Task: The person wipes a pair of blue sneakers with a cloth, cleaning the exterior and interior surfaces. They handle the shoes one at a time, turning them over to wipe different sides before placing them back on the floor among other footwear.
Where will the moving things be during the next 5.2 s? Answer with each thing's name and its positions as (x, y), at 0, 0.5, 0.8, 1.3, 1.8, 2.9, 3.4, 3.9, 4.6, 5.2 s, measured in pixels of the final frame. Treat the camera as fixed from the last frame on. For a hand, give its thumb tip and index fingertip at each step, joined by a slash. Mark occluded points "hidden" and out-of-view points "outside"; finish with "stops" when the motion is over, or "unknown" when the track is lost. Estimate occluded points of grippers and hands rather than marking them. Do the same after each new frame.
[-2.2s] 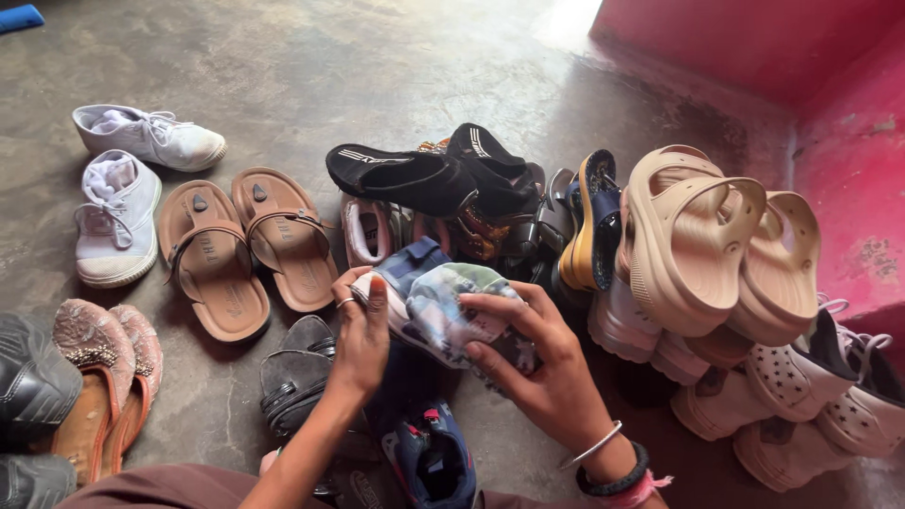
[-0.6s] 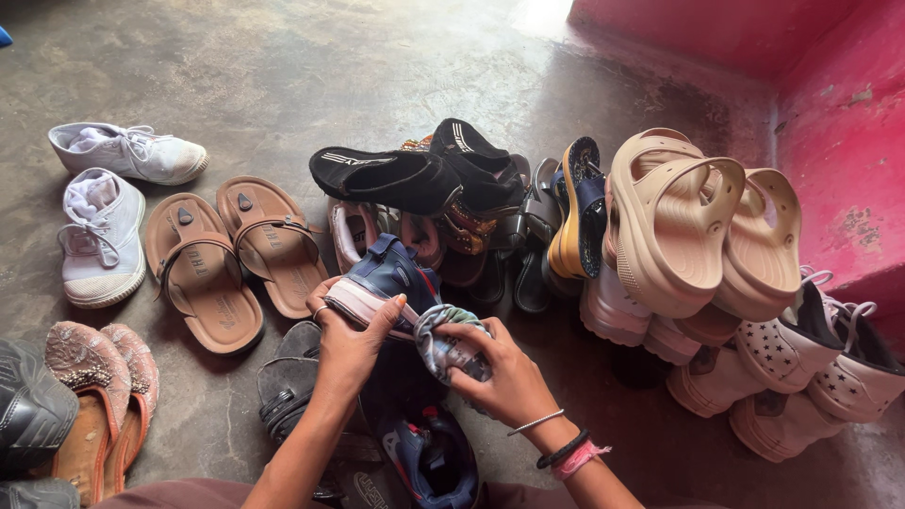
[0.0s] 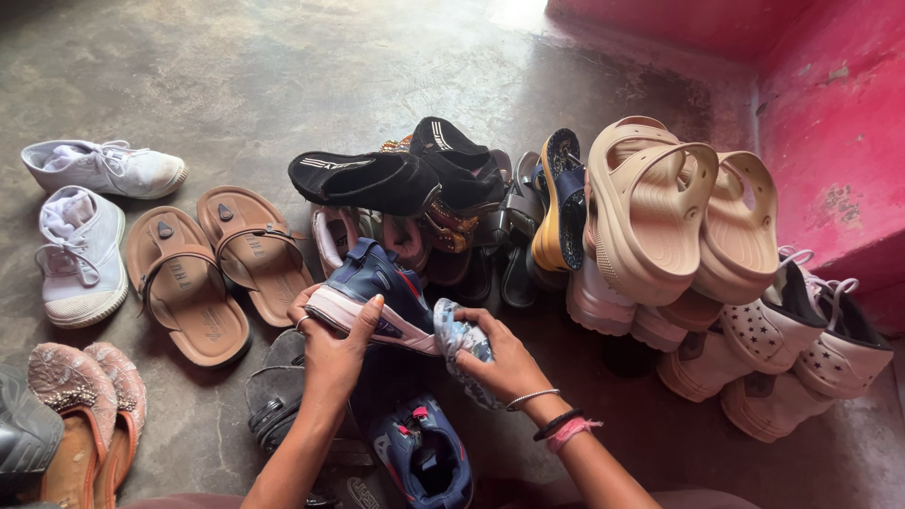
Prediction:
navy blue sneaker: (379, 297) (378, 297) (375, 287) (374, 293) (416, 309) (403, 306) (394, 305) (407, 315) (377, 321) (394, 328)
light blue patterned cloth: (464, 348) (453, 338) (431, 332) (446, 332) (479, 369) (474, 367) (471, 335) (477, 358) (465, 369) (469, 357)
left hand: (376, 303)/(319, 288) (374, 298)/(319, 286) (394, 305)/(332, 284) (385, 303)/(326, 287) (432, 334)/(370, 282) (415, 323)/(354, 281) (406, 315)/(346, 284) (423, 334)/(360, 289) (340, 303)/(306, 293) (394, 378)/(355, 295)
right hand: (461, 358)/(459, 316) (450, 351)/(452, 308) (426, 360)/(427, 308) (448, 357)/(447, 306) (469, 364)/(475, 328) (466, 348)/(470, 330) (455, 339)/(468, 305) (463, 343)/(470, 325) (454, 384)/(464, 342) (459, 370)/(473, 327)

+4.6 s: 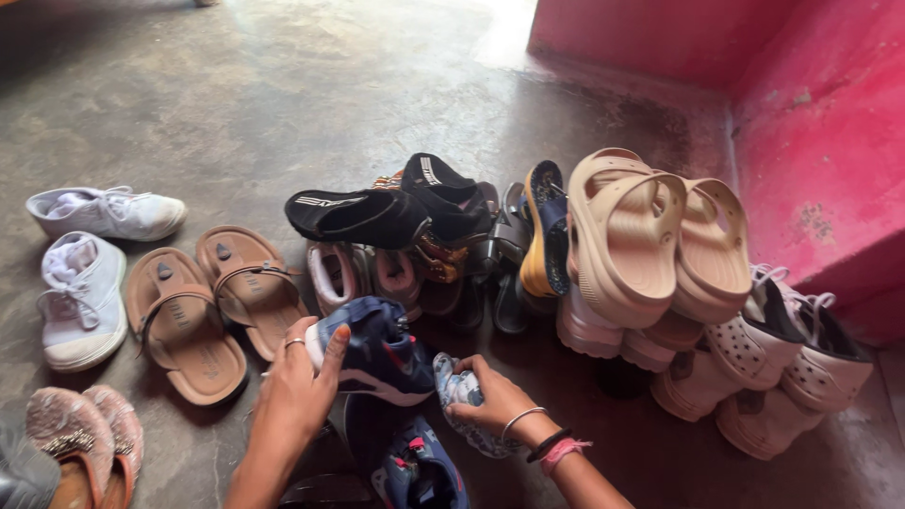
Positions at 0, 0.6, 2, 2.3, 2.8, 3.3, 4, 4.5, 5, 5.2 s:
navy blue sneaker: (373, 351) (390, 358) (411, 379) (404, 413) (406, 404) (419, 368) stops
light blue patterned cloth: (462, 396) (466, 383) (479, 341) (410, 363) (421, 352) (475, 332) (465, 364) (462, 374) (466, 374) (473, 367)
left hand: (337, 335)/(304, 326) (391, 407)/(351, 326) (379, 444)/(367, 301) (389, 423)/(397, 317) (372, 422)/(389, 301) (411, 425)/(390, 306) (416, 406)/(381, 322) (410, 404)/(373, 326) stops
right hand: (451, 411)/(460, 368) (456, 398)/(469, 353) (487, 354)/(485, 322) (446, 394)/(424, 345) (446, 375)/(422, 335) (483, 349)/(484, 314) (465, 371)/(475, 337) (470, 386)/(465, 354) (468, 372)/(454, 348) (476, 373)/(473, 342)

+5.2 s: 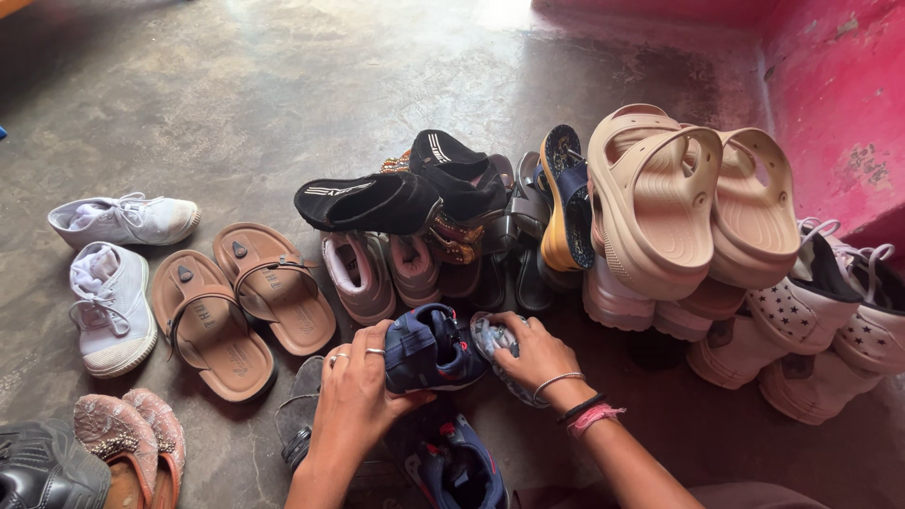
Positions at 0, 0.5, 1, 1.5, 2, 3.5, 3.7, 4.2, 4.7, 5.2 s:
navy blue sneaker: (433, 349) (436, 350) (434, 362) (450, 333) (421, 332) (194, 272) (208, 275) (257, 285) (257, 276) (283, 264)
light blue patterned cloth: (495, 346) (504, 339) (493, 365) (414, 372) (515, 345) (460, 377) stops
left hand: (429, 397)/(386, 318) (435, 400)/(387, 317) (447, 404)/(399, 332) (434, 394)/(415, 331) (423, 365)/(385, 320) (198, 290)/(137, 315) (206, 288)/(154, 310) (273, 299)/(210, 276) (268, 293)/(237, 285) (291, 294)/(264, 267)
right hand: (498, 353)/(493, 321) (512, 358)/(508, 320) (495, 355)/(491, 335) (443, 406)/(413, 365) (539, 378)/(524, 333) (491, 402)/(458, 371) stops

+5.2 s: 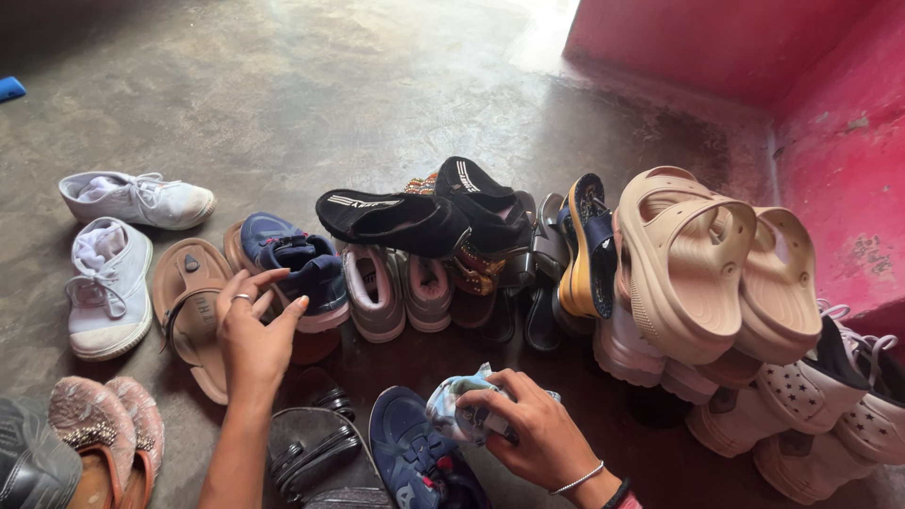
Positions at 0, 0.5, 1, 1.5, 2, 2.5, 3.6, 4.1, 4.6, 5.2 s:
navy blue sneaker: (421, 458) (421, 458) (421, 458) (415, 454) (458, 419) (451, 440) (438, 432) (458, 410) (452, 402) (437, 422)
light blue patterned cloth: (462, 406) (468, 401) (474, 390) (452, 430) (509, 375) (487, 391) (572, 413) (548, 390) (545, 387) (553, 384)
left hand: (304, 301)/(281, 269) (293, 291)/(291, 278) (294, 294)/(297, 281) (306, 299)/(305, 283) (380, 383)/(380, 361) (450, 436)/(411, 440) (397, 429)/(397, 410) (387, 408)/(374, 390) (440, 436)/(392, 423) (392, 453)/(377, 380)
right hand: (490, 438)/(461, 401) (495, 433)/(469, 392) (489, 424)/(484, 382) (457, 487)/(456, 401) (493, 394)/(509, 350) (507, 418)/(481, 372) (566, 441)/(587, 373) (551, 420)/(573, 348) (553, 389)/(563, 349) (584, 376)/(567, 330)

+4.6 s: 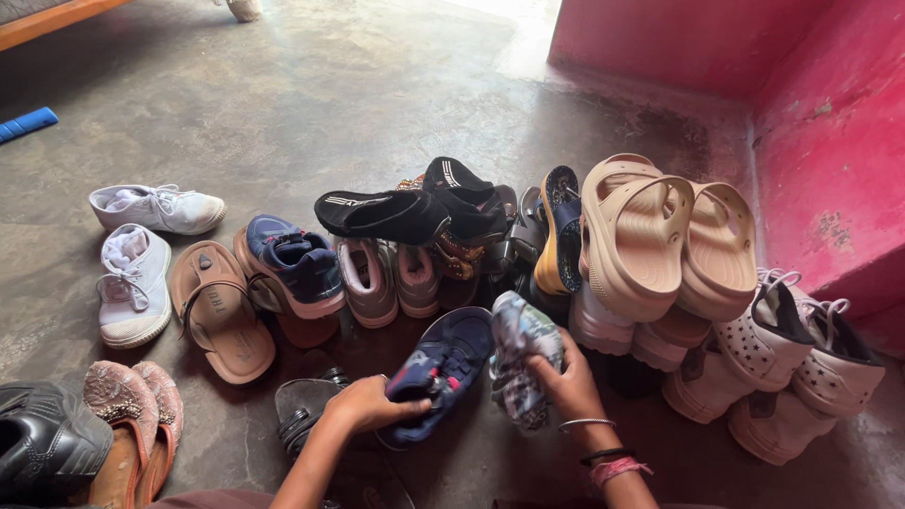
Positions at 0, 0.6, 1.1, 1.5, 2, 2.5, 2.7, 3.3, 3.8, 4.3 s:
navy blue sneaker: (440, 376) (419, 381) (436, 387) (444, 386) (433, 409) (428, 387) (425, 384) (440, 375) (458, 372) (449, 371)
light blue patterned cloth: (523, 358) (527, 351) (490, 356) (499, 354) (440, 366) (470, 340) (461, 358) (467, 362) (515, 353) (496, 342)
left hand: (428, 404)/(386, 398) (380, 410)/(365, 347) (405, 411)/(400, 358) (403, 408)/(397, 359) (411, 404)/(396, 357) (410, 402)/(399, 364) (410, 400)/(398, 365) (420, 394)/(405, 346) (447, 431)/(442, 334) (442, 417)/(437, 333)
right hand: (530, 358)/(539, 324) (553, 342)/(540, 303) (510, 375)/(494, 336) (525, 362)/(506, 328) (455, 389)/(458, 337) (482, 333)/(497, 294) (467, 365)/(477, 333) (453, 417)/(449, 346) (503, 360)/(508, 329) (489, 375)/(487, 347)

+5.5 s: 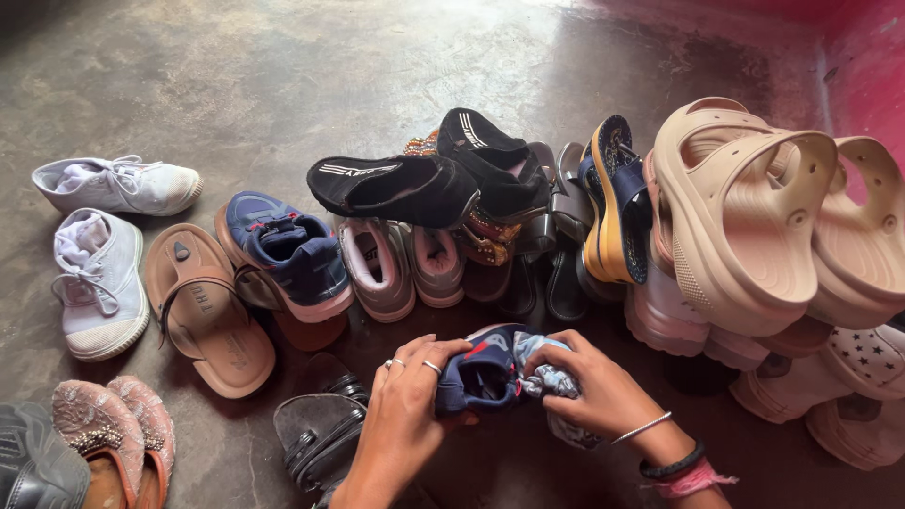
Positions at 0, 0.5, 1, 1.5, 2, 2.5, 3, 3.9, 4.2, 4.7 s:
navy blue sneaker: (488, 370) (475, 375) (467, 377) (471, 378) (479, 373) (450, 357) (476, 357) (476, 361) (494, 363) (491, 361)
light blue patterned cloth: (549, 373) (563, 356) (557, 350) (528, 346) (546, 333) (490, 358) (526, 340) (506, 341) (547, 334) (544, 330)
left hand: (475, 420)/(465, 340) (461, 400)/(431, 342) (482, 431)/(429, 381) (468, 412)/(465, 379) (468, 402)/(461, 365) (459, 417)/(456, 357) (436, 396)/(456, 364) (449, 393)/(440, 323) (451, 391)/(438, 320) (452, 394)/(446, 333)
right hand: (546, 402)/(528, 368) (557, 375)/(549, 339) (551, 379)/(542, 335) (528, 395)/(511, 356) (539, 370)/(531, 333) (475, 395)/(486, 324) (522, 346)/(533, 306) (517, 375)/(500, 325) (548, 360)/(528, 320) (539, 358)/(519, 318)

